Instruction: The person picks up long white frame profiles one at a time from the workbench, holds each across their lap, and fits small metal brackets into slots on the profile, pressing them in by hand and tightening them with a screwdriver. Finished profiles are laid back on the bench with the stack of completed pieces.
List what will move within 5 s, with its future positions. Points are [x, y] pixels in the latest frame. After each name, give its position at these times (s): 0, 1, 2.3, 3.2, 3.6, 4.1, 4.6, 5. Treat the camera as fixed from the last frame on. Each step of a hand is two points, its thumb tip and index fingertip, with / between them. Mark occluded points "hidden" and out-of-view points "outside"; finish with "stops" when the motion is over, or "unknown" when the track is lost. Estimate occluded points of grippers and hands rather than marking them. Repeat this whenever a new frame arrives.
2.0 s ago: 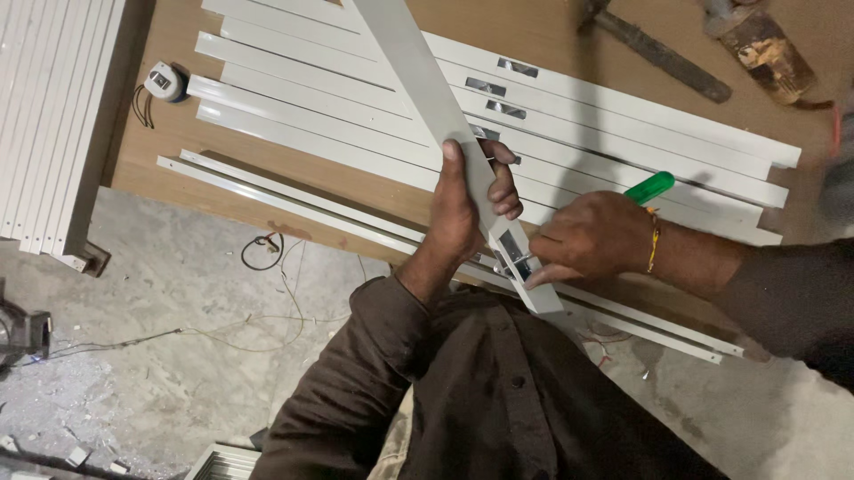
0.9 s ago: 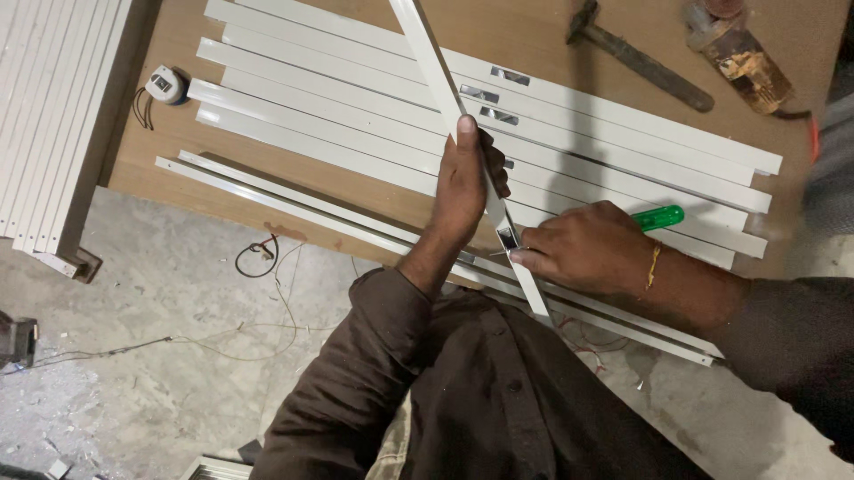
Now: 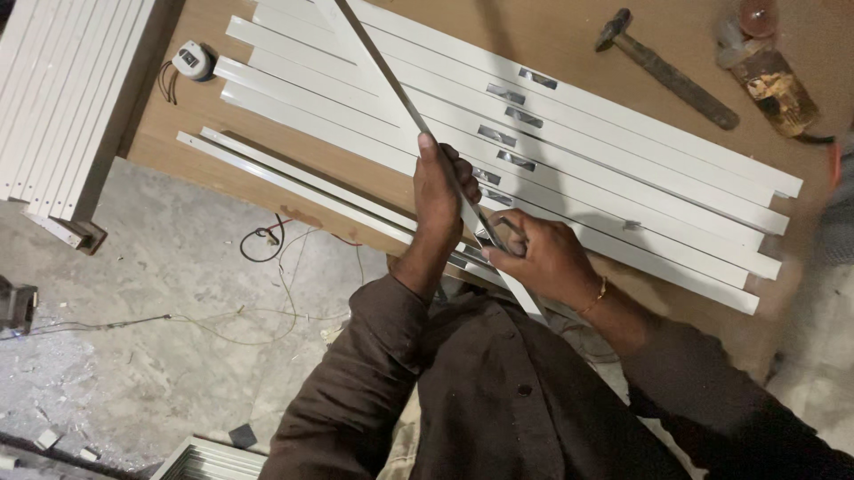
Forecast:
long white slotted frame profile: [474, 220] [479, 206] [396, 296] [411, 323] [415, 357] [380, 338] [355, 306] [369, 253]
left hand: [419, 138]/[450, 161] [439, 116]/[462, 142] [353, 209]/[388, 204] [341, 252]/[374, 234] [346, 289]/[375, 283] [335, 281]/[360, 268] [298, 283]/[323, 276] [319, 233]/[339, 219]
right hand: [488, 254]/[498, 223] [525, 215]/[520, 191] [482, 208]/[471, 185] [495, 207]/[483, 183] [509, 220]/[494, 194] [557, 204]/[537, 173] [642, 252]/[593, 194] [566, 246]/[542, 185]

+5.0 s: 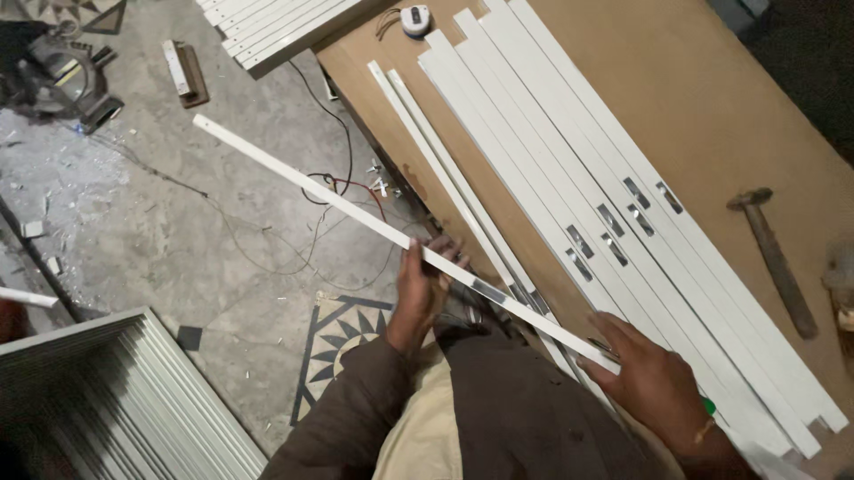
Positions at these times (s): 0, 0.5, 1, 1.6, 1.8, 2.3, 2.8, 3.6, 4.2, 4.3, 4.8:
long white slotted frame profile: [478, 285] [543, 263] [570, 242] [607, 262] stops
long white slotted frame profile: [578, 264] [578, 264] [578, 264] [572, 264] [576, 261] [576, 256] [600, 269] [623, 269] [623, 271] [620, 269] [616, 272]
green-handled screwdriver: [706, 404] [590, 345] [578, 335] [624, 317] [631, 316] [657, 305] [738, 364] [796, 308] [813, 312] [810, 366] [725, 404]
left hand: [412, 241]/[428, 239] [523, 235]/[498, 236] [515, 239]/[494, 230] [527, 229]/[517, 238] [537, 224]/[524, 227] [531, 147]/[567, 187] [568, 150]/[601, 194] [613, 140]/[635, 192] [627, 150]/[650, 191] [638, 160]/[646, 181] [635, 182]/[644, 177]
right hand: [583, 361]/[590, 311] [581, 354]/[589, 334] [582, 332]/[582, 331] [572, 285]/[585, 277] [575, 281]/[590, 276] [661, 311]/[651, 306] [652, 317]/[647, 299] [691, 319]/[664, 285] [701, 306]/[690, 275] [681, 322]/[682, 290] [628, 331]/[633, 307]

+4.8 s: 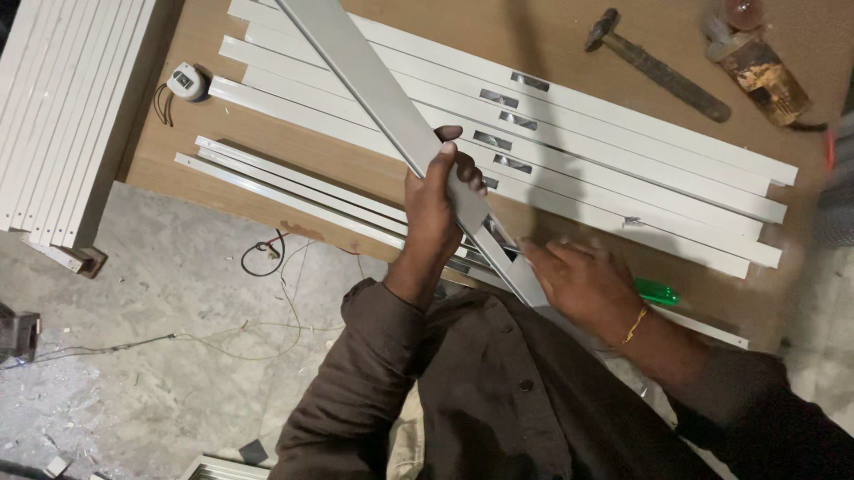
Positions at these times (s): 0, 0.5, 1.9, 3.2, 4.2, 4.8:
long white slotted frame profile: [487, 232] [493, 236] [511, 256] [643, 234] [615, 288] [583, 245]
green-handled screwdriver: [635, 287] [630, 326] [656, 312] [660, 392] [572, 419] outside
left hand: [448, 149]/[456, 136] [471, 160]/[479, 179] [492, 194]/[501, 220] [651, 117]/[662, 134] [644, 226]/[652, 235] [548, 72]/[641, 144]
right hand: [533, 267]/[526, 243] [533, 273]/[525, 259] [649, 270]/[626, 265] [666, 419]/[656, 364] [565, 433]/[590, 385] [671, 469]/[647, 463]

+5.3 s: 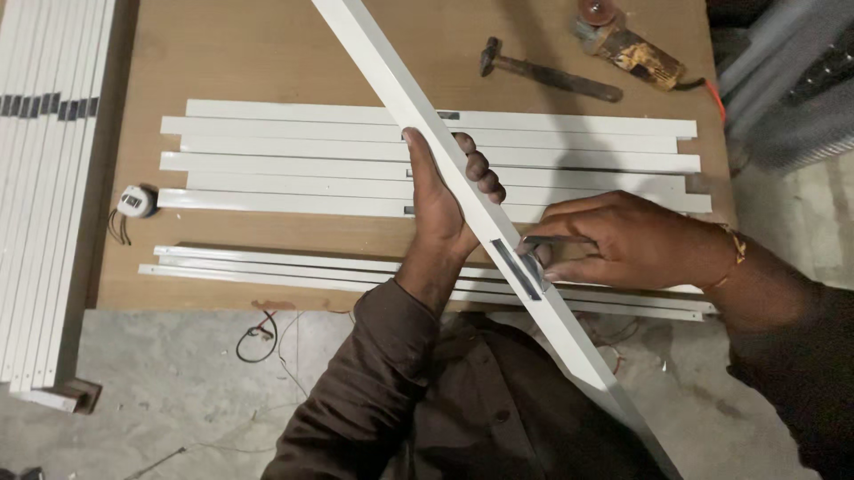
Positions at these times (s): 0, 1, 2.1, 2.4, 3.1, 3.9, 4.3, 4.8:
long white slotted frame profile: [504, 247] [497, 235] [511, 247] [518, 243] [504, 256] [510, 238] [499, 247] [453, 286]
green-handled screwdriver: [567, 240] [579, 238] [585, 292] [582, 283] [654, 330] [586, 278] [573, 290] [537, 331]
left hand: [400, 136]/[464, 148] [386, 142]/[450, 148] [394, 147]/[461, 155] [406, 145]/[472, 154] [385, 165]/[448, 184] [499, 223]/[507, 224] [482, 227]/[492, 246] [429, 269]/[431, 299]
right hand: [547, 285]/[518, 243] [553, 263]/[545, 246] [552, 263]/[553, 241] [559, 256]/[559, 243] [645, 334]/[628, 326] [543, 307]/[529, 250] [525, 318]/[516, 258] [499, 359]/[488, 293]

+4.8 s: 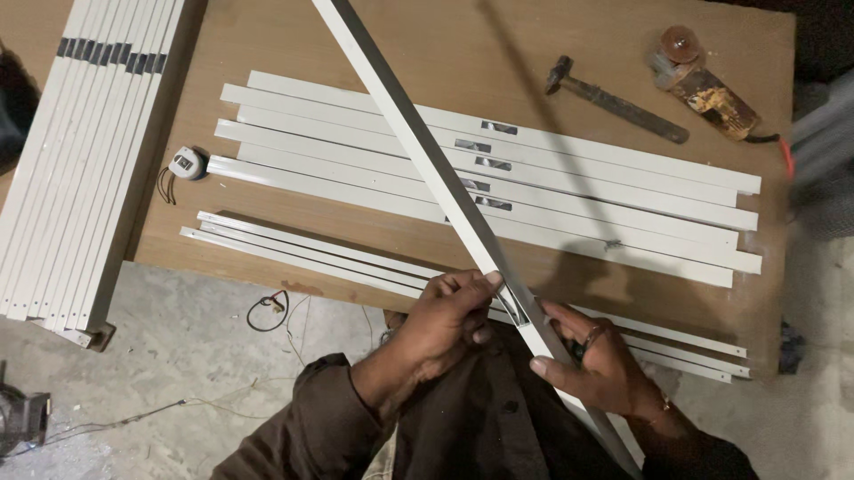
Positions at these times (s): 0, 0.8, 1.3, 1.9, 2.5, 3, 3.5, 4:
long white slotted frame profile: [510, 291] [391, 302] [208, 351] [288, 281] [400, 264] [430, 269] [452, 282] [413, 290]
green-handled screwdriver: [582, 347] [565, 343] [568, 341] [552, 305] [542, 284] [540, 288] [524, 297] [468, 233]
left hand: [497, 272]/[493, 299] [477, 291]/[472, 299] [468, 290]/[476, 288] [419, 311]/[436, 298] [427, 231]/[435, 267] [425, 265]/[432, 283] [354, 378]/[340, 378] [362, 346]/[344, 333]
right hand: [543, 366]/[536, 303] [515, 360]/[514, 292] [514, 365]/[512, 288] [508, 363]/[485, 286] [545, 300]/[533, 267] [554, 300]/[530, 273] [535, 307]/[528, 292] [473, 241]/[470, 227]

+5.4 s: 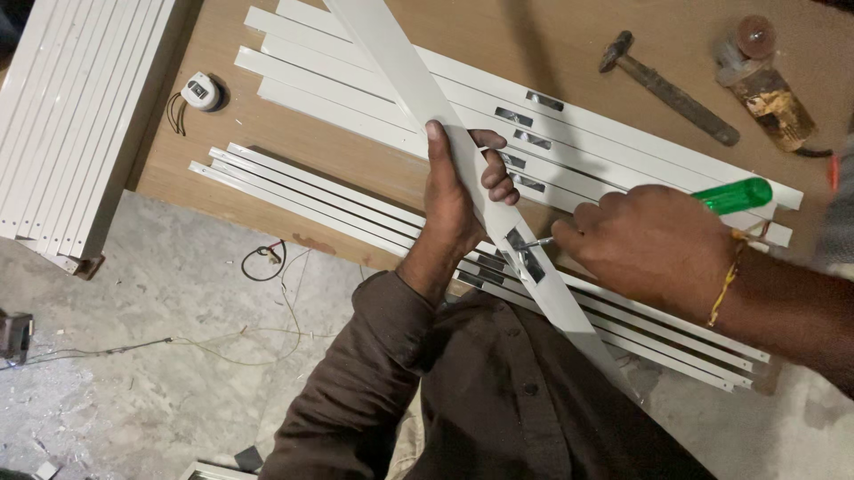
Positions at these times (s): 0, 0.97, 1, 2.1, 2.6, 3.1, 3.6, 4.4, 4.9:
long white slotted frame profile: [510, 233] [531, 251] [532, 252] [522, 254] [518, 246] [474, 242] [456, 270] [472, 316] [490, 354]
green-handled screwdriver: [681, 208] [685, 195] [687, 195] [638, 251] [610, 254] [578, 242] [569, 209] [560, 246] [588, 321]
left hand: [424, 127]/[498, 146] [450, 138]/[530, 166] [452, 137]/[531, 166] [457, 133]/[533, 160] [461, 120]/[524, 152] [438, 112]/[463, 148] [415, 134]/[442, 150] [440, 151]/[472, 187] [472, 192]/[474, 206]
right hand: [593, 253]/[579, 230] [595, 268]/[591, 242] [597, 268]/[591, 243] [573, 283]/[575, 269] [596, 274]/[588, 254] [538, 255]/[516, 254] [549, 247]/[526, 238] [562, 260]/[543, 242] [544, 331]/[540, 318]

